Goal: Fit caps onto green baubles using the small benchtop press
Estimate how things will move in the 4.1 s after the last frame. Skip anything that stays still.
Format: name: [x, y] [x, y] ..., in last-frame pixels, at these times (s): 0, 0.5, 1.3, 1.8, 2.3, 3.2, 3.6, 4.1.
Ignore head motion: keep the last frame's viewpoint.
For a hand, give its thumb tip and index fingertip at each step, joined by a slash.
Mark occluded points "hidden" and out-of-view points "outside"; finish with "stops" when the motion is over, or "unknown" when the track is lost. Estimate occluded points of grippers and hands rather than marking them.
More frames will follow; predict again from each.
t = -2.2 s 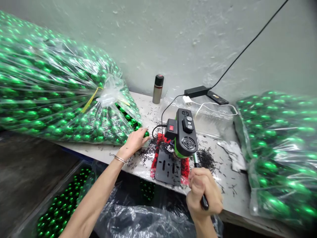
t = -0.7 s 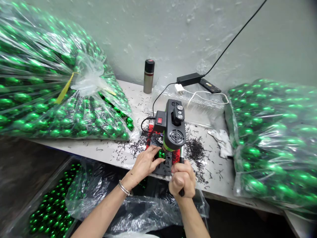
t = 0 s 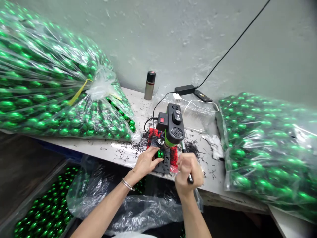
press lever with black grip: [189, 175] [187, 173] [193, 172] [192, 173] [180, 177] [188, 174] [187, 175] [186, 176]
shiny green bauble: [160, 154] [131, 201] hidden hidden hidden hidden hidden hidden
shiny green bauble: [132, 125] [132, 125] [152, 151] [160, 154] [161, 154] [142, 185] hidden hidden
left hand: [162, 157]/[161, 149] [136, 133]/[138, 130] [154, 151]/[153, 147] [162, 156]/[161, 150] [163, 158]/[161, 150] [148, 173]/[147, 157] [132, 122]/[134, 126] [137, 124]/[137, 120]
right hand: [182, 162]/[176, 171] [181, 159]/[177, 172] [185, 155]/[182, 169] [184, 157]/[181, 168] [177, 170]/[170, 173] [182, 157]/[178, 170] [181, 159]/[178, 171] [180, 161]/[177, 171]

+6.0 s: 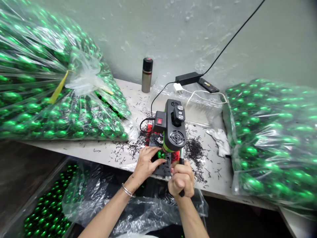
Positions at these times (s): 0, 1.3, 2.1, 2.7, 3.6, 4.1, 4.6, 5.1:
press lever with black grip: [182, 186] [190, 188] [189, 187] [192, 189] [182, 187] [181, 186] [178, 183] [196, 190]
shiny green bauble: hidden hidden [136, 141] [153, 151] [160, 155] [160, 155] [161, 154] [145, 189]
left hand: [165, 158]/[161, 150] [120, 114]/[125, 114] [136, 139]/[140, 132] [155, 153]/[153, 143] [163, 158]/[160, 151] [162, 158]/[161, 150] [163, 158]/[160, 150] [146, 179]/[145, 159]
right hand: [178, 180]/[169, 179] [183, 169]/[179, 183] [182, 170]/[178, 182] [182, 170]/[178, 181] [178, 178]/[171, 181] [180, 180]/[171, 180] [175, 179]/[168, 179] [186, 167]/[183, 183]

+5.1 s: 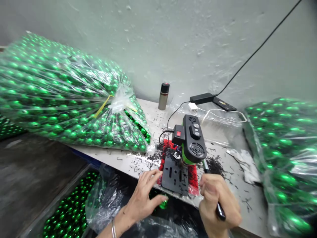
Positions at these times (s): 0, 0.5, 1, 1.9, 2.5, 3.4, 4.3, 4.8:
press lever with black grip: [217, 206] [213, 206] [212, 206] [219, 207] [203, 205] [220, 206] [211, 206] [211, 206]
shiny green bauble: hidden hidden [161, 160] [176, 169] [176, 171] [177, 173] hidden hidden
left hand: [164, 193]/[163, 171] [154, 140]/[152, 141] [160, 157]/[161, 155] [177, 172]/[176, 164] [177, 174]/[177, 165] [177, 178]/[177, 168] [154, 135]/[152, 135] [161, 156]/[162, 151]
right hand: [206, 182]/[204, 198] [203, 184]/[200, 199] [202, 184]/[199, 198] [206, 182]/[202, 196] [197, 194]/[191, 197] [205, 183]/[203, 197] [201, 186]/[198, 200] [201, 185]/[198, 199]

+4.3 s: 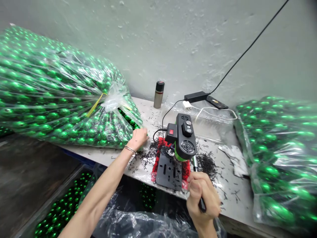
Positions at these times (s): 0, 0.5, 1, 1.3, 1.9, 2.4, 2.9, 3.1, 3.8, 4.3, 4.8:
press lever with black grip: [201, 199] [201, 199] [201, 199] [200, 199] [193, 199] [201, 199] [202, 197] [202, 199] [201, 199] [201, 200] [194, 198]
shiny green bauble: hidden [155, 155] [169, 162] [171, 168] [171, 168] [172, 168] hidden hidden hidden hidden hidden
shiny green bauble: hidden hidden hidden hidden hidden hidden hidden hidden [154, 155] [169, 165] [171, 167]
left hand: [149, 133]/[147, 133] [155, 153]/[156, 149] [169, 165]/[167, 158] [172, 171]/[171, 161] [174, 171]/[172, 162] [174, 171]/[172, 162] [148, 152]/[150, 147] [145, 136]/[145, 141] [154, 152]/[155, 150] [169, 168]/[169, 160] [172, 171]/[171, 162]
right hand: [192, 181]/[189, 194] [192, 180]/[189, 193] [191, 181]/[188, 192] [191, 182]/[187, 191] [190, 190]/[183, 191] [195, 181]/[189, 190] [194, 178]/[190, 191] [194, 178]/[190, 191] [192, 180]/[189, 193] [192, 181]/[187, 190] [189, 188]/[183, 191]

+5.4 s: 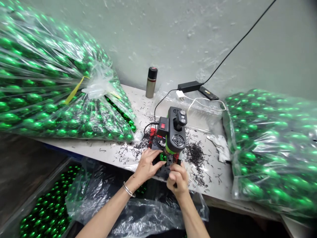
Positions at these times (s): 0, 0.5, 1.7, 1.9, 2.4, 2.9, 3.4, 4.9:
press lever with black grip: [176, 180] [198, 184] [191, 187] [192, 187] [190, 187] [188, 186] [183, 185] [192, 186]
shiny green bauble: [163, 157] [150, 163] hidden hidden hidden hidden hidden hidden
shiny green bauble: hidden hidden [136, 127] [142, 144] [161, 155] [163, 157] [163, 158] hidden
left hand: [164, 160]/[164, 152] [151, 167]/[148, 151] [139, 129]/[141, 121] [143, 143]/[146, 136] [161, 159]/[161, 150] [165, 161]/[164, 152] [166, 162]/[164, 152] [143, 133]/[141, 127]
right hand: [174, 175]/[170, 177] [191, 164]/[184, 175] [185, 168]/[180, 178] [185, 169]/[180, 178] [185, 173]/[178, 177] [183, 176]/[175, 178] [182, 180]/[173, 179] [185, 168]/[180, 178]

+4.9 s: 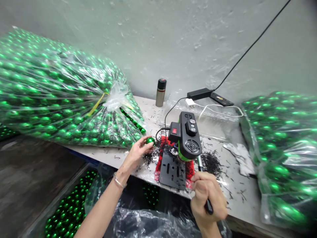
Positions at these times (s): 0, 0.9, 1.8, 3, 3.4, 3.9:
press lever with black grip: [207, 200] [204, 201] [196, 196] [208, 201] stops
shiny green bauble: [150, 141] [174, 166] [175, 167] hidden hidden hidden
shiny green bauble: hidden hidden hidden [153, 142] [158, 161] [172, 165]
left hand: [153, 142]/[152, 136] [176, 170]/[175, 161] [176, 170]/[175, 161] [155, 140]/[155, 139] [162, 160]/[161, 159] [173, 169]/[172, 160]
right hand: [198, 180]/[193, 191] [196, 186]/[189, 189] [195, 189]/[187, 190] [198, 181]/[193, 191] stops

